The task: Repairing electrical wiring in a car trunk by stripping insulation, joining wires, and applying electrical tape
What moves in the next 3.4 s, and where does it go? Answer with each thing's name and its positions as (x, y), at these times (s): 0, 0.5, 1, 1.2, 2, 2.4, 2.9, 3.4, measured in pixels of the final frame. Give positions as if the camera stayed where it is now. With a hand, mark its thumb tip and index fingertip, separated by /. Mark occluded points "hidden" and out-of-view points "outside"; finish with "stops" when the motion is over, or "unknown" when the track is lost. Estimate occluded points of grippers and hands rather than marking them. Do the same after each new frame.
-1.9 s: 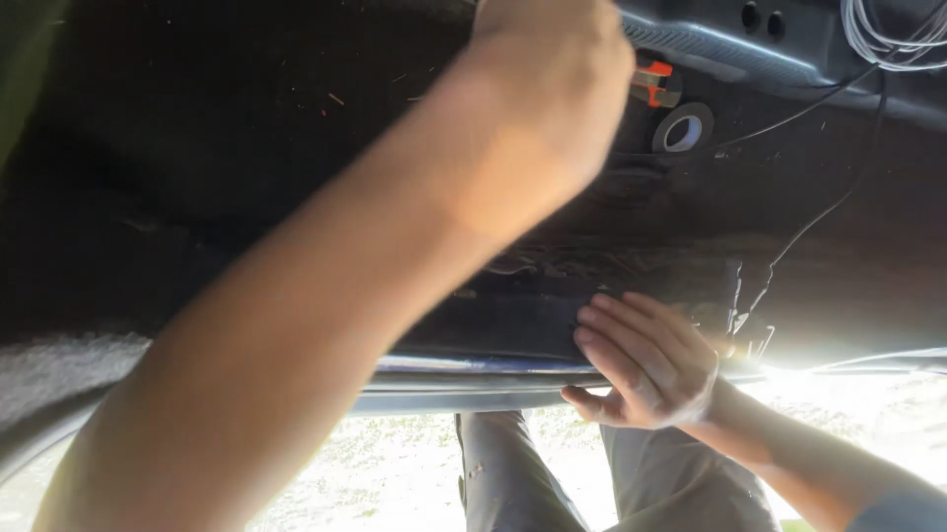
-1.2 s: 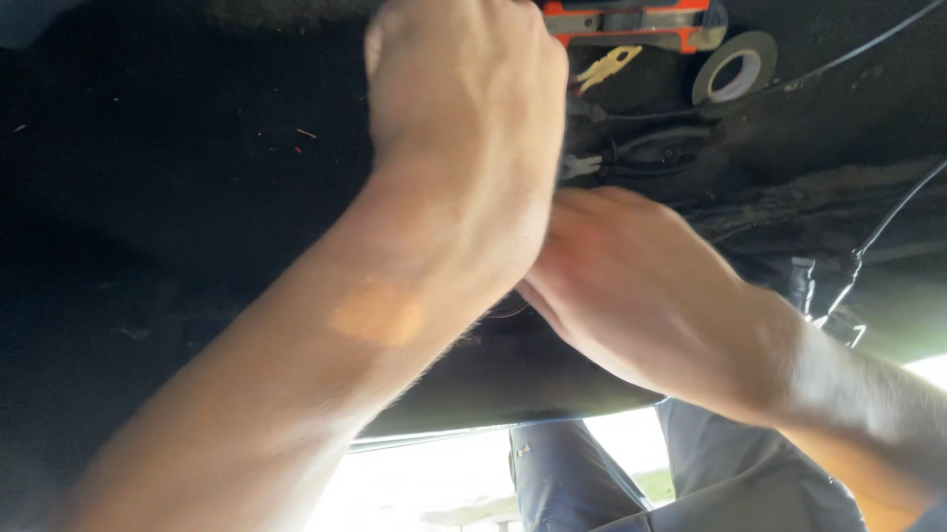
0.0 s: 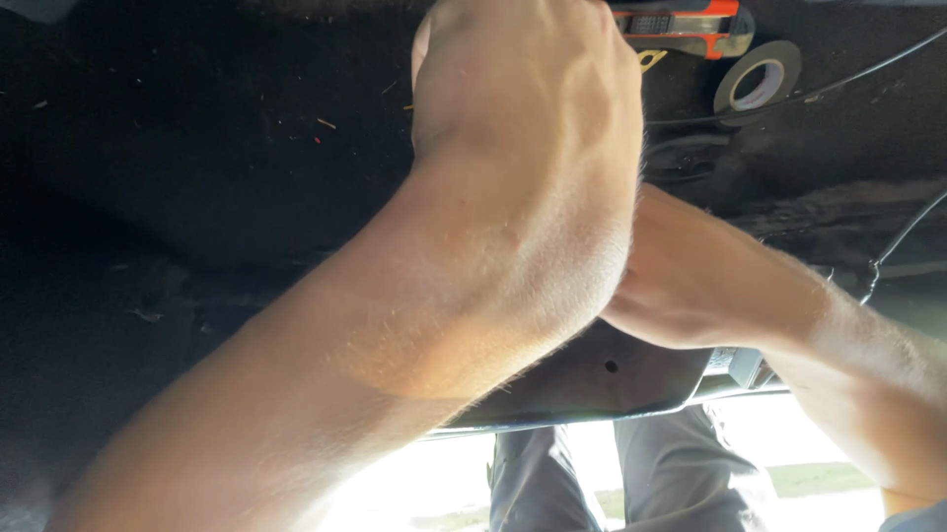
orange and black utility knife: (669, 25) (669, 25) (669, 25) (669, 25) (669, 25) (669, 25) (614, 33) (562, 177)
bundle of thin car wires: hidden hidden hidden (468, 253) (465, 272) (462, 244) (459, 273) (484, 259)
left hand: (487, 194)/(525, 158) (512, 184)/(522, 180) (480, 177)/(462, 203) (453, 176)/(420, 214) (469, 288)/(444, 308) (469, 262)/(447, 287) (390, 299)/(371, 326) (358, 307)/(364, 333)
right hand: (590, 233)/(623, 252) (582, 227)/(611, 248) (569, 228)/(597, 255) (514, 225)/(542, 235) (497, 271)/(493, 271) (522, 247)/(514, 217) (686, 38)/(656, 19) (594, 206)/(543, 109)

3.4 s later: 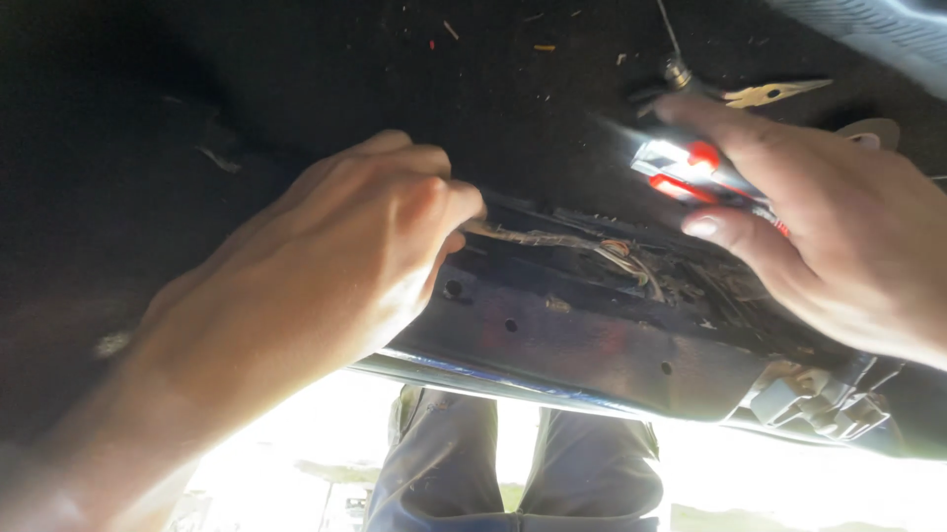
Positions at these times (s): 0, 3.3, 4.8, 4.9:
orange and black utility knife: (722, 182) (621, 267) (886, 88) (886, 88)
bundle of thin car wires: (533, 238) (537, 261) (497, 248) (518, 246)
left hand: (431, 247)/(431, 277) (436, 294)/(462, 256) (481, 170)/(500, 178) (491, 217)/(506, 211)
right hand: (703, 223)/(696, 103) (633, 156)/(585, 132) (541, 272)/(527, 243) (529, 263)/(527, 240)

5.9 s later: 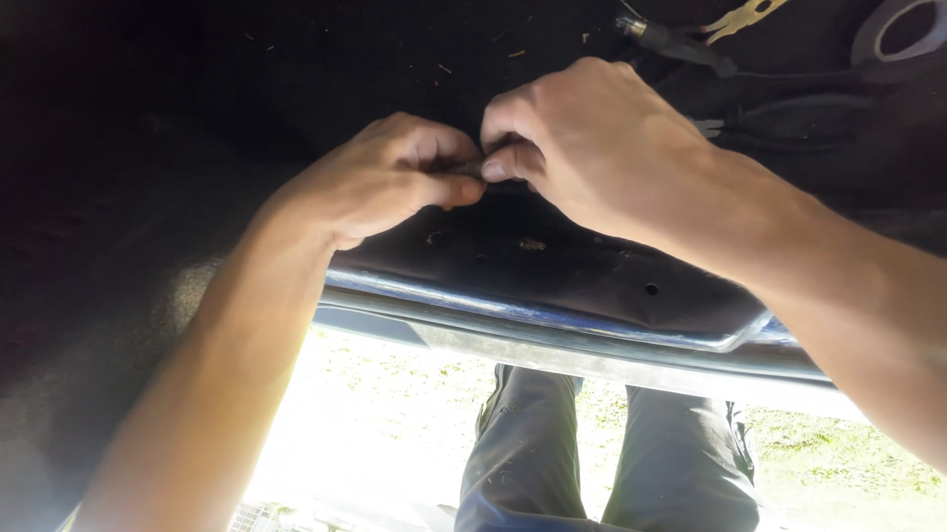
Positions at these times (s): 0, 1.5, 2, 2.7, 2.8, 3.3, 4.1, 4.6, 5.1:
bundle of thin car wires: (473, 168) (497, 153) (483, 171) (510, 164) (490, 174) (489, 177) (443, 160) (494, 150) (479, 156)
left hand: (481, 191)/(468, 202) (474, 137)/(464, 134) (458, 101)/(474, 108) (465, 180)/(495, 164) (485, 195)/(501, 164) (476, 197)/(473, 194) (449, 193)/(453, 147) (480, 146)/(462, 145) (428, 141)/(462, 148)
right hand: (490, 165)/(499, 158) (502, 144)/(524, 176) (467, 157)/(494, 180) (509, 115)/(503, 130) (501, 160)/(498, 139) (529, 176)/(503, 161) (458, 126)/(466, 143) (472, 85)/(464, 75) (495, 173)/(473, 132)

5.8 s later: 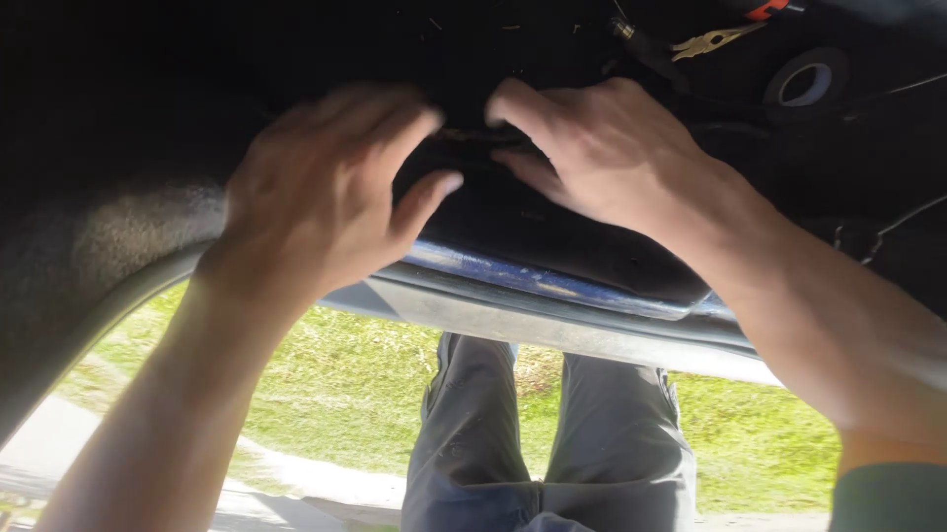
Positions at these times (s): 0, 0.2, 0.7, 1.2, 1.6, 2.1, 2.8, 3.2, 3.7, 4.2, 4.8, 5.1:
bundle of thin car wires: (473, 136) (487, 130) (520, 122) (498, 146) (520, 122) (535, 119) (515, 117) (506, 116) (503, 115) (522, 124) (529, 141) (533, 135)
scrap of old black tape wrap: hidden hidden hidden (509, 155) (543, 73) (549, 98) (538, 110) (517, 147) (527, 136) outside hidden hidden
left hand: (448, 170)/(440, 110) (472, 147)/(456, 148) (480, 141)/(510, 102) (466, 151)/(475, 157) (492, 169)/(494, 109) (498, 118)/(528, 122) (459, 153)/(456, 124) (472, 160)/(451, 122) (470, 158)/(454, 112) (474, 170)/(453, 126) (485, 121)/(499, 130) (487, 114)/(489, 134)
right hand: (504, 153)/(502, 119) (492, 119)/(507, 125) (516, 84)/(504, 87) (512, 162)/(498, 122) (534, 85)/(561, 85) (557, 113)/(552, 90) (536, 118)/(551, 97) (521, 131)/(528, 121) (533, 161)/(512, 110) outside/(624, 14) (461, 483)/(438, 458) (569, 181)/(584, 135)

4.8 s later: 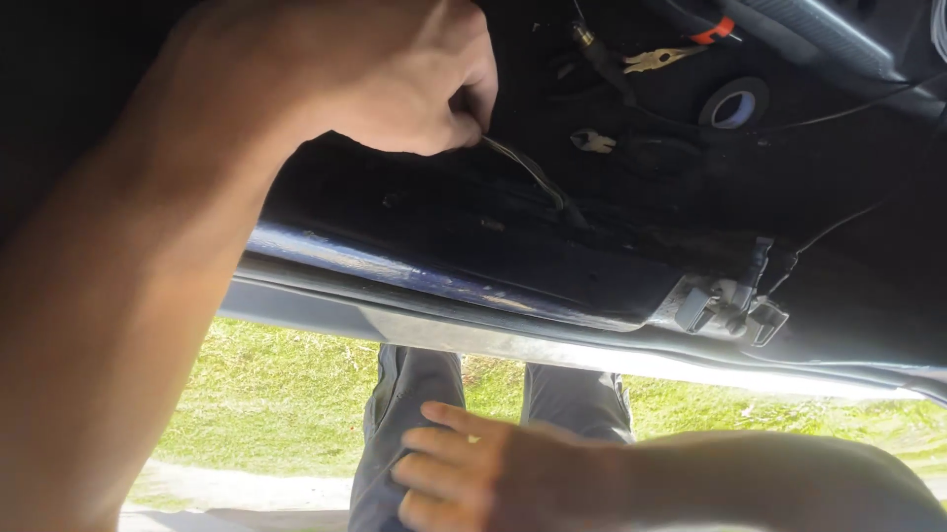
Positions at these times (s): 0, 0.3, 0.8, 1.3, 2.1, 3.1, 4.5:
bundle of thin car wires: (506, 151) (511, 145) (529, 119) (524, 111) (568, 136) (548, 98) (495, 147)
left hand: (462, 126)/(473, 135) (465, 118)/(462, 139) (504, 105)/(477, 137) (497, 107)/(483, 111) (517, 111)/(516, 135) (501, 41)/(523, 67) (458, 170)/(472, 145)
right hand: (430, 517)/(405, 492) (544, 195)/(562, 148) (553, 124)/(561, 118) (548, 101)/(549, 110) (600, 126)/(569, 136) (560, 115)/(556, 125) (566, 145)/(510, 128)

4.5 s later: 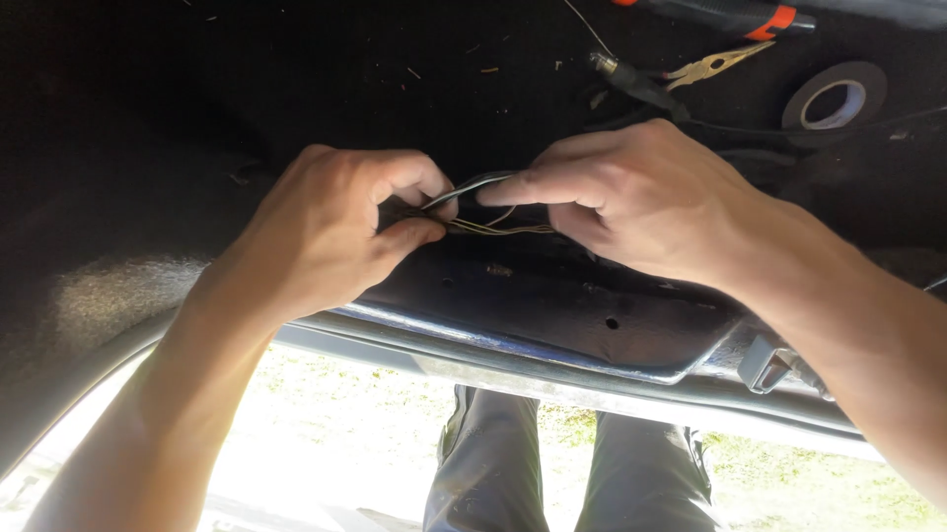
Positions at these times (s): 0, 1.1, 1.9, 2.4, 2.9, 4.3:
bundle of thin car wires: (476, 213) (440, 181) (418, 176) (413, 182) (436, 165) (419, 170)
left hand: (442, 238)/(450, 215) (449, 120)/(440, 129) (412, 185)/(376, 189) (368, 187)/(380, 196) (392, 189)/(382, 182) (370, 180)/(365, 158)
right hand: (557, 200)/(488, 194) (480, 252)/(519, 244) (438, 193)/(421, 178) (417, 205)/(435, 225) (437, 232)/(431, 212) (454, 178)/(458, 166)

